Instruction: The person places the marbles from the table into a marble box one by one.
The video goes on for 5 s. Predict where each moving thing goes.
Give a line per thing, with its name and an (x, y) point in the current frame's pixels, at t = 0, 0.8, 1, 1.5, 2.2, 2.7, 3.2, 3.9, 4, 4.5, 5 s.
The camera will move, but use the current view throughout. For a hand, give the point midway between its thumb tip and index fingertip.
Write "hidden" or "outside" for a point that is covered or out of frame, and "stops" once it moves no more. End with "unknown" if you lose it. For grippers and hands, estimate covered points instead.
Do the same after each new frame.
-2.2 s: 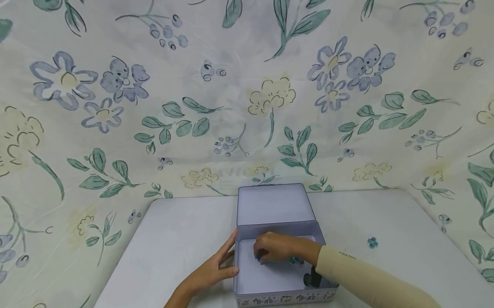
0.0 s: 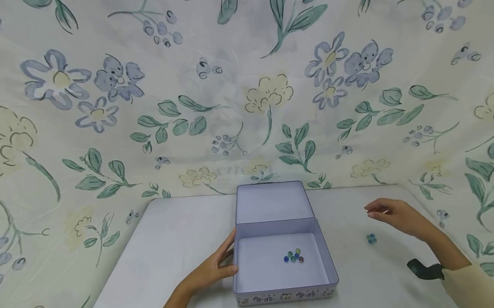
blue glass marble: (372, 235) (372, 235) (372, 235) (372, 235) (370, 235) (369, 235) (369, 231) (351, 221) (348, 220) (334, 219) (316, 222)
right hand: (352, 211) (356, 231) (356, 231) (356, 234) (354, 235) (353, 234) (352, 229) (336, 220) (334, 219) (320, 218) (302, 220)

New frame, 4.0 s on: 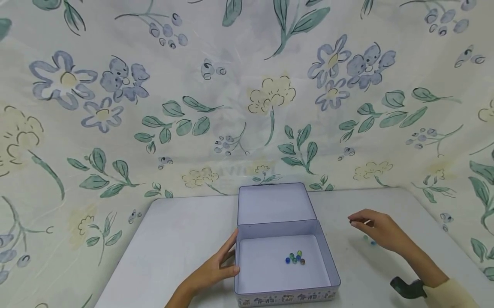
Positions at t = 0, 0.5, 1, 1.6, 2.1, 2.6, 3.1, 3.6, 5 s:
blue glass marble: (350, 222) (336, 220) (318, 223) (294, 226) (276, 231) (260, 238) (255, 248) (254, 256) (257, 257)
right hand: (336, 221) (322, 220) (304, 221) (281, 225) (263, 232) (247, 238) (242, 247) (242, 254) (244, 256)

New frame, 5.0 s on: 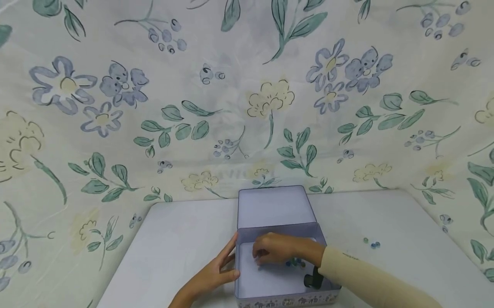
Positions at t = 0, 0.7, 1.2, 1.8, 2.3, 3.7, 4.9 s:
blue glass marble: (257, 260) (285, 265) stops
right hand: (244, 260) (269, 233) (308, 222) (355, 219) (365, 225) (361, 243) (363, 237)

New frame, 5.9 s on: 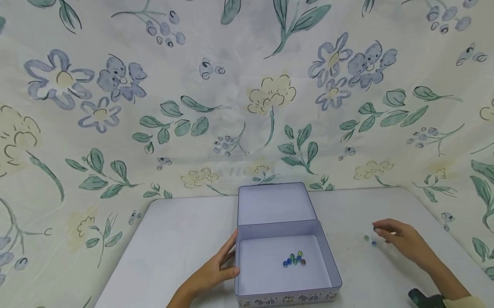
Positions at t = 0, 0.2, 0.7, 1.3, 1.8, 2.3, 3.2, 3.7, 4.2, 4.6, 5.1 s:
teal glass marble: (375, 228) (369, 225) (348, 221) (324, 217) (303, 220) (282, 222) (258, 242) (250, 248) (251, 253) (253, 255) (256, 260)
right hand: (357, 226) (352, 223) (333, 220) (310, 216) (289, 218) (269, 221) (245, 241) (237, 247) (238, 251) (240, 254) (243, 260)

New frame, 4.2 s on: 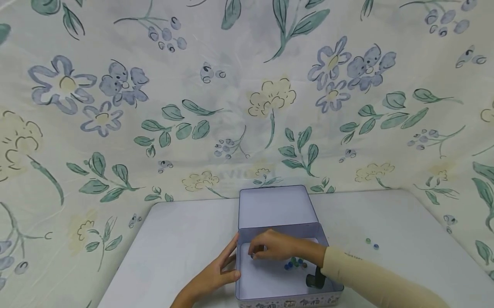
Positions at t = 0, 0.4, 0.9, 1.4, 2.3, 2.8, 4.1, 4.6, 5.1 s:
teal glass marble: (252, 256) (254, 258) (257, 263) (258, 266) (290, 258) stops
right hand: (239, 255) (241, 258) (244, 264) (245, 266) (240, 257) (248, 250) (325, 219) (354, 218) (361, 234)

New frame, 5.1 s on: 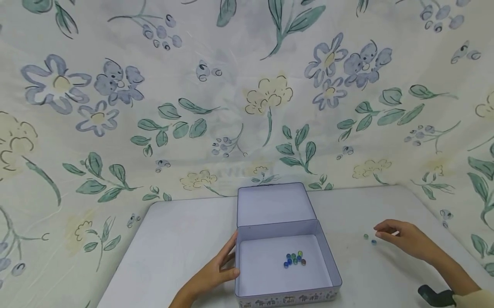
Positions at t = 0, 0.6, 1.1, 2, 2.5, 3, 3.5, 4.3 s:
blue-green glass marble: (374, 241) (373, 241) (372, 242) (370, 231) (343, 222) (317, 218) (292, 214) (258, 233)
right hand: (359, 231) (358, 242) (357, 242) (355, 233) (329, 222) (304, 217) (280, 215) (246, 234)

